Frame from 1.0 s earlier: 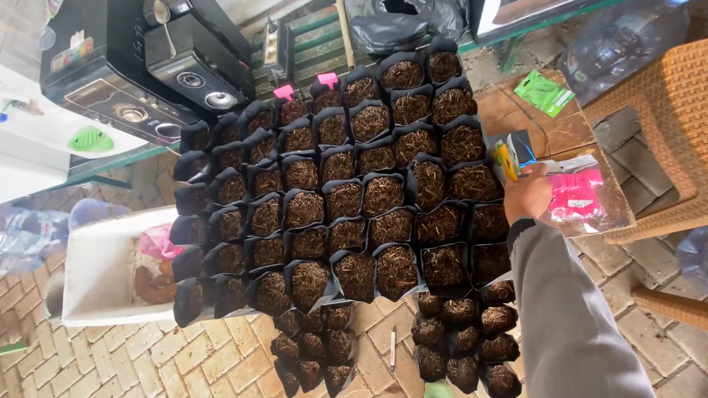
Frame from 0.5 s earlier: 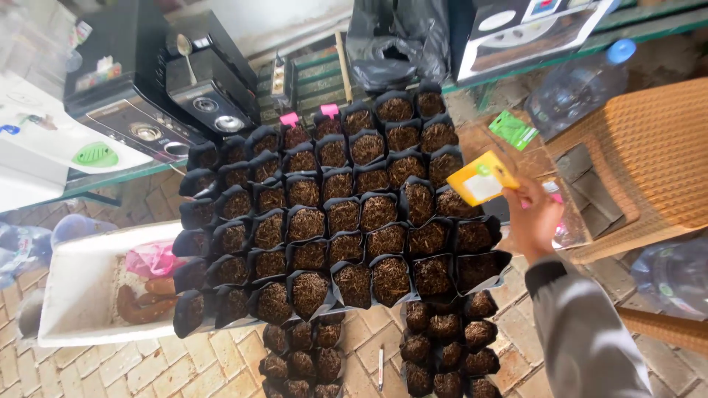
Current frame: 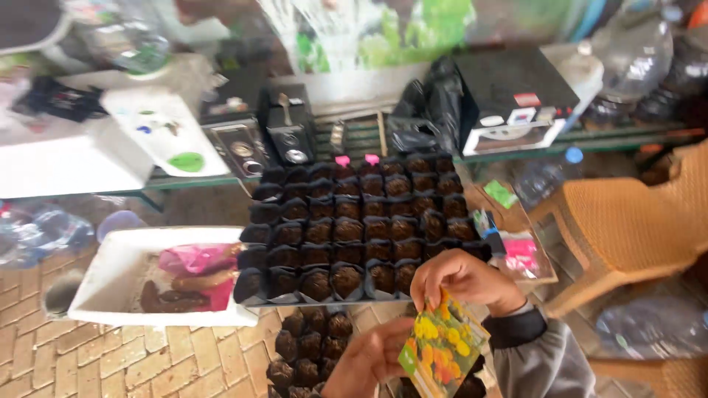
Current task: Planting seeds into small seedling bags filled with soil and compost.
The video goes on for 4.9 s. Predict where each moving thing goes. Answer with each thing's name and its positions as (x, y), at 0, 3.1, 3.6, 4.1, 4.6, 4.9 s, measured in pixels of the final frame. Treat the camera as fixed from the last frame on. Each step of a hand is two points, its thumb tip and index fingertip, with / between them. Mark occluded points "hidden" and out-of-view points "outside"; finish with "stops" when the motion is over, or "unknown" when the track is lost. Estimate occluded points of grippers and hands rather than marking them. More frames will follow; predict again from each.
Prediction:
yellow flower seed packet: (442, 345) (513, 221) stops
white and green seed packet: hidden hidden (525, 214) (448, 264) (289, 340) (274, 359)
right hand: (436, 294)/(439, 302) (509, 224)/(506, 221) (538, 217)/(534, 212) (469, 246)/(462, 222) (312, 366)/(327, 307) (299, 383)/(300, 364)

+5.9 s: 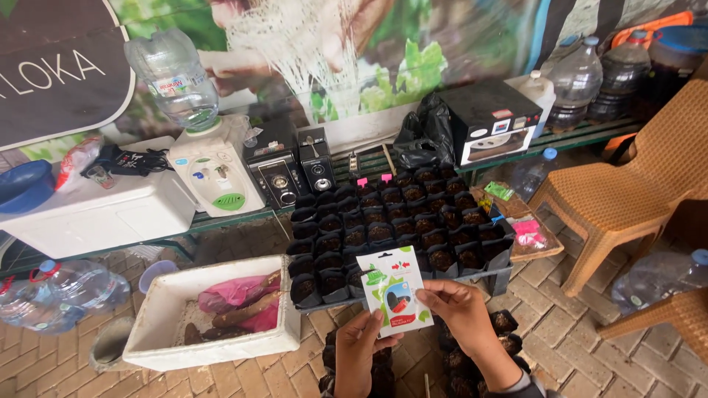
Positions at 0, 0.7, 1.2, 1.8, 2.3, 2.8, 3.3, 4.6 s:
white and green seed packet: (395, 291) (381, 253) (389, 278) (377, 279) (346, 276) (365, 274) (370, 285) (392, 267)
left hand: (378, 309)/(391, 310) (366, 270)/(377, 272) (374, 292)/(382, 289) (354, 289)/(358, 277) (298, 274)/(323, 248) (337, 266)/(355, 254) (353, 268)/(370, 269) (373, 265)/(377, 254)
right hand: (421, 295)/(416, 287) (407, 256)/(402, 250) (414, 285)/(411, 281) (397, 276)/(393, 266) (371, 286)/(375, 277) (373, 287)/(379, 280) (388, 307)/(373, 298) (415, 284)/(411, 271)

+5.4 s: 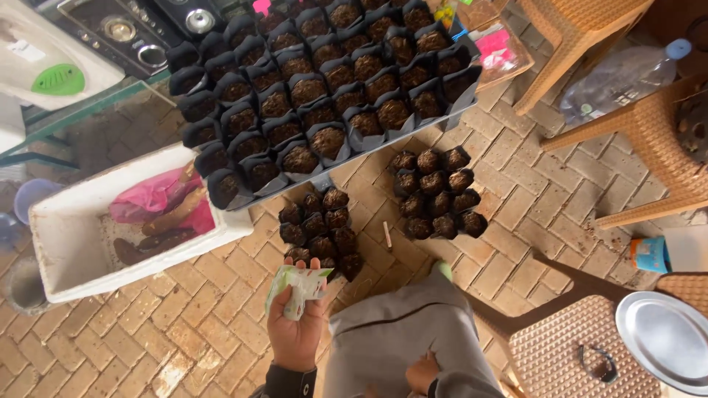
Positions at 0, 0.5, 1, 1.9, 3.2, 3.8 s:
white and green seed packet: (297, 289) (284, 310) (325, 214) (334, 227) (349, 236) (347, 239)
white marker pen: (387, 235) (387, 235) (387, 235) (407, 169) (410, 159) (408, 158)
left hand: (287, 287)/(290, 260) (273, 307)/(276, 282) (320, 212)/(322, 199) (328, 226)/(328, 213) (345, 234)/(345, 223) (343, 236)/(343, 226)

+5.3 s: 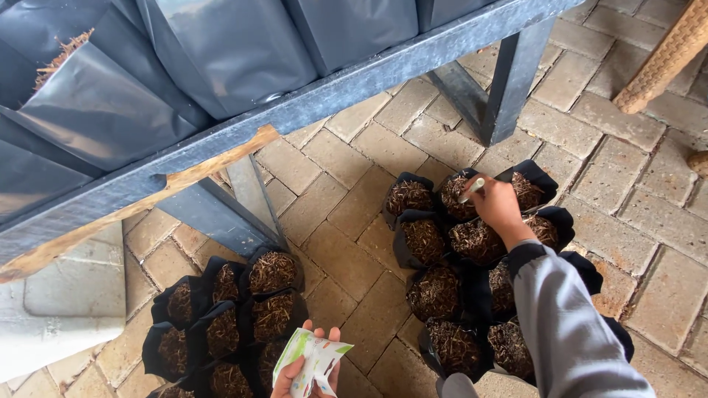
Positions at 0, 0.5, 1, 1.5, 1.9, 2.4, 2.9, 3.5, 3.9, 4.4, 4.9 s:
white and green seed packet: (311, 359) (315, 360) (312, 360) (314, 357) (318, 359) (318, 360) (316, 354) (328, 348) stops
white marker pen: (471, 190) (465, 189) (486, 173) (525, 179) (518, 184) (515, 181) (535, 173) (537, 221) (542, 225) (547, 220) (503, 217)
left hand: (301, 357)/(308, 325) (304, 357)/(312, 325) (301, 355)/(309, 324) (303, 353)/(312, 323) (308, 353)/(316, 324) (309, 355)/(317, 324) (305, 348)/(315, 319) (318, 345)/(328, 313) stops
right hand: (467, 190)/(469, 183) (462, 189)/(463, 182) (482, 175)/(488, 167) (522, 181)/(524, 175) (516, 184)/(518, 178) (516, 182)/(518, 176) (532, 175)/(534, 169) (533, 224)/(536, 217) (538, 226)/(540, 220) (541, 221)/(549, 213) (498, 216)/(504, 209)

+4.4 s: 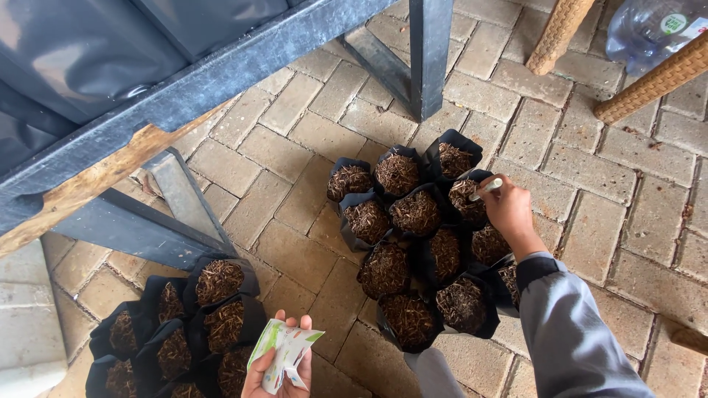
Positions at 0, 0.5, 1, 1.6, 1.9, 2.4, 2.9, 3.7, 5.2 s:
white and green seed packet: (283, 352) (287, 351) (277, 357) (276, 357) (278, 358) (268, 359) (266, 367) stops
white marker pen: (486, 189) (440, 192) (419, 205) (421, 204) (423, 200) (426, 181) (368, 206) (367, 212) (386, 259)
left hand: (272, 349)/(281, 315) (274, 348)/(283, 313) (264, 355)/(274, 320) (261, 356)/(271, 321) (262, 357)/(273, 322) (255, 358)/(266, 323) (250, 367)/(261, 331) (252, 370)/(262, 334) (256, 367)/(265, 331)
right hand: (480, 191)/(486, 182) (436, 192)/(441, 185) (420, 205)/(418, 199) (416, 210)/(416, 202) (419, 204)/(420, 195) (423, 185)/(422, 179) (365, 212)/(365, 204) (364, 221)/(362, 214) (380, 266)/(380, 259)

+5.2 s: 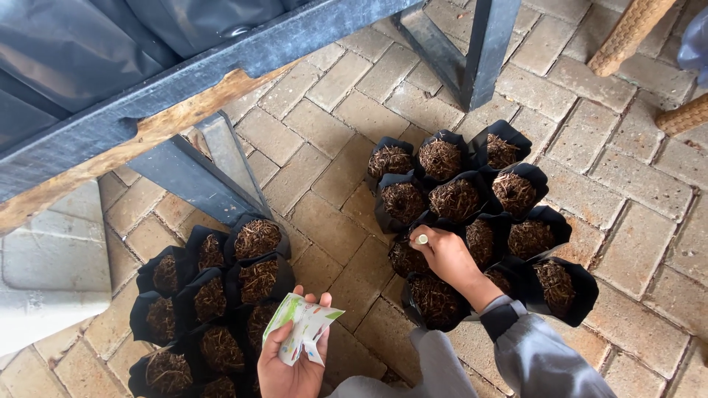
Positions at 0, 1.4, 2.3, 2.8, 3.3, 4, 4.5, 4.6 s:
white and green seed packet: (301, 325) (307, 319) (317, 319) stops
white marker pen: (420, 240) (450, 234) (485, 234) (483, 233) (486, 231) (556, 222) (541, 225) (543, 224)
left hand: (289, 322)/(299, 291) (293, 317)/(305, 286) (303, 315)/(315, 285) stops
right hand: (414, 246)/(414, 239) (445, 240)/(447, 231) (477, 238)/(481, 230) (474, 238)/(476, 230) (479, 238)/(481, 229) (549, 221)/(556, 214) (534, 226)/(541, 219) (537, 225)/(540, 220)

